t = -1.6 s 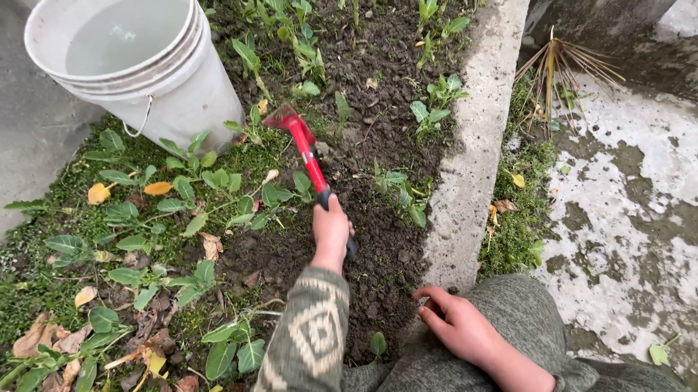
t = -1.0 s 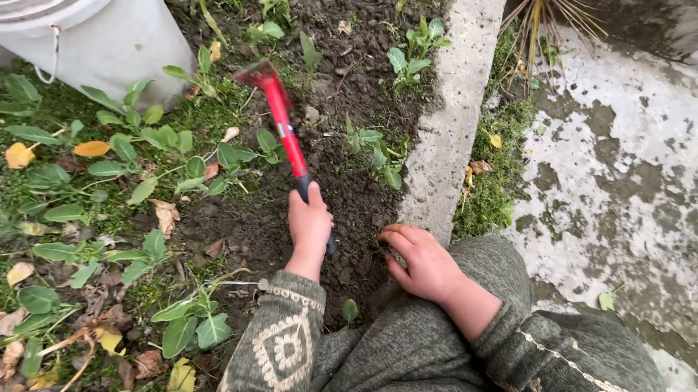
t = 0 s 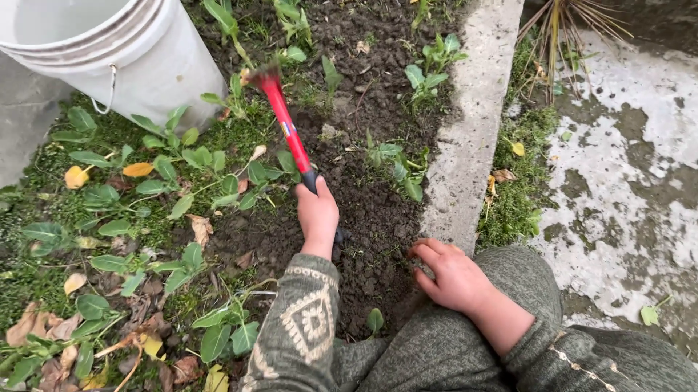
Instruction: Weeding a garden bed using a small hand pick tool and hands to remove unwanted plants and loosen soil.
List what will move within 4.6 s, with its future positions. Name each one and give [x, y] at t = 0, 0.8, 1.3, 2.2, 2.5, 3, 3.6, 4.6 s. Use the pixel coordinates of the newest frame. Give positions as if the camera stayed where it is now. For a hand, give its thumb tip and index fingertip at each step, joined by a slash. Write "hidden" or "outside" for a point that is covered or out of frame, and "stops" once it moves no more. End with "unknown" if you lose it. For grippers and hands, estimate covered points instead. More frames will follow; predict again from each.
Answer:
red hand pick with black grip: [299, 152] [306, 114] [310, 125] [312, 118] [310, 114] [313, 123] [310, 141] [355, 135]
left hand: [317, 178]/[315, 189] [318, 145]/[315, 155] [320, 151]/[320, 160] [324, 154]/[322, 161] [321, 141]/[315, 151] [323, 155]/[314, 163] [320, 167]/[321, 179] [359, 164]/[359, 171]
right hand: [416, 273]/[412, 257] [416, 268]/[411, 255] [417, 264]/[412, 254] [421, 266]/[415, 253] [427, 265]/[421, 258] [423, 270]/[421, 261] [424, 270]/[423, 260] [428, 266]/[421, 259]

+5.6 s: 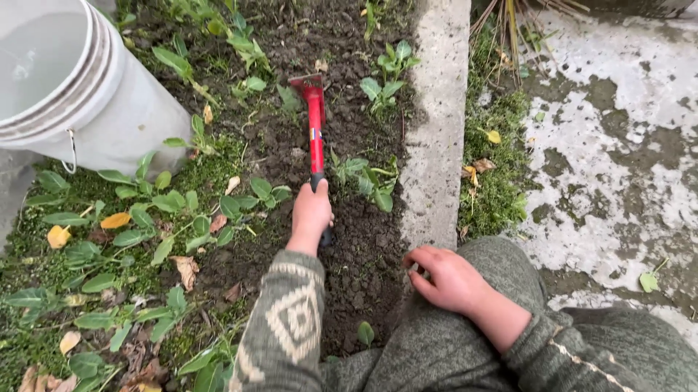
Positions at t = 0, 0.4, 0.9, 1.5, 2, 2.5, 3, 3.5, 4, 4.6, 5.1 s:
red hand pick with black grip: [317, 158] [315, 178] [311, 178] [300, 225] [282, 210] [281, 198] [284, 187] [249, 158] [246, 153] [259, 158] [262, 127]
left hand: [321, 182]/[318, 191] [319, 203]/[319, 209] [318, 216]/[320, 223] [315, 258]/[323, 272] [301, 247]/[307, 254] [297, 222]/[305, 230] [304, 214]/[305, 223] [273, 187]/[276, 192] [260, 171]/[268, 177] [276, 189]/[285, 193] [270, 148]/[275, 157]

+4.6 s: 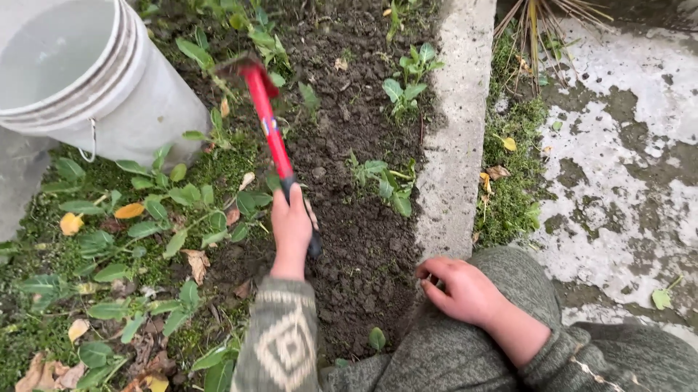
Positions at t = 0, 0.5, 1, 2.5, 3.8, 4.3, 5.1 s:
red hand pick with black grip: [279, 155] [282, 123] [295, 144] [376, 233] [397, 251] [413, 266] [399, 277]
left hand: [295, 186]/[302, 191] [289, 145]/[294, 154] [307, 171]/[311, 175] [325, 277]/[327, 263] [295, 259]/[293, 240] [307, 267]/[302, 235] [310, 243]/[312, 228]
right hand: [423, 282]/[417, 278] [423, 279]/[417, 278] [431, 281]/[424, 278] [398, 277]/[413, 280] [427, 292]/[442, 281] [445, 311]/[466, 310] [429, 326]/[443, 319]

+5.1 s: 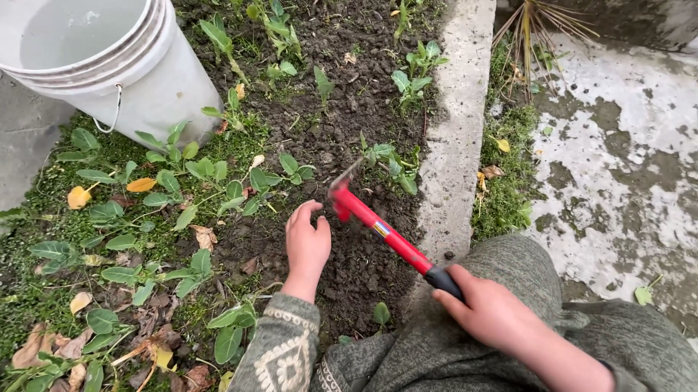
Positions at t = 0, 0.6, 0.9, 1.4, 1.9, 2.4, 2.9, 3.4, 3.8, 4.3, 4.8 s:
red hand pick with black grip: [407, 252] [373, 194] [307, 171] [289, 192] [285, 176] [246, 165] [240, 171] [252, 188] [259, 192] [253, 202] [230, 183]
left hand: [320, 219]/[322, 206] [412, 231]/[405, 223] [338, 202]/[334, 193] [304, 218]/[295, 214] [315, 209]/[301, 200] [273, 191]/[280, 188] [257, 191]/[267, 192] [269, 209]/[281, 208] [276, 216]/[280, 212] [271, 229]/[281, 229] [249, 209]/[263, 213]
right hand: [436, 296]/[448, 291] [398, 252]/[396, 222] [402, 291]/[393, 251] [411, 294]/[402, 279] [413, 292]/[406, 281] stops

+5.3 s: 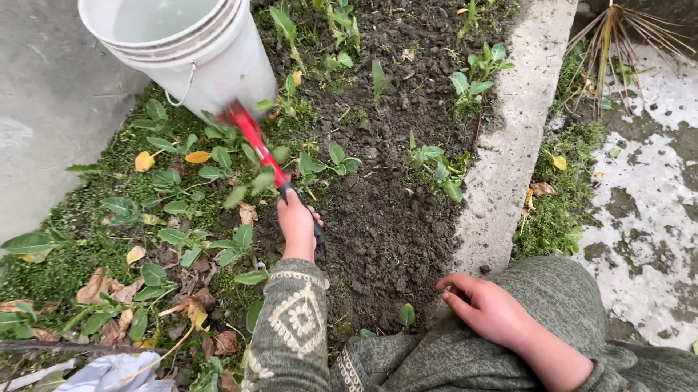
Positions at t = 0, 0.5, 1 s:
red hand pick with black grip: [275, 174] [278, 174] [284, 187]
left hand: [287, 193]/[295, 193] [291, 196]/[295, 196] [295, 217]/[304, 218]

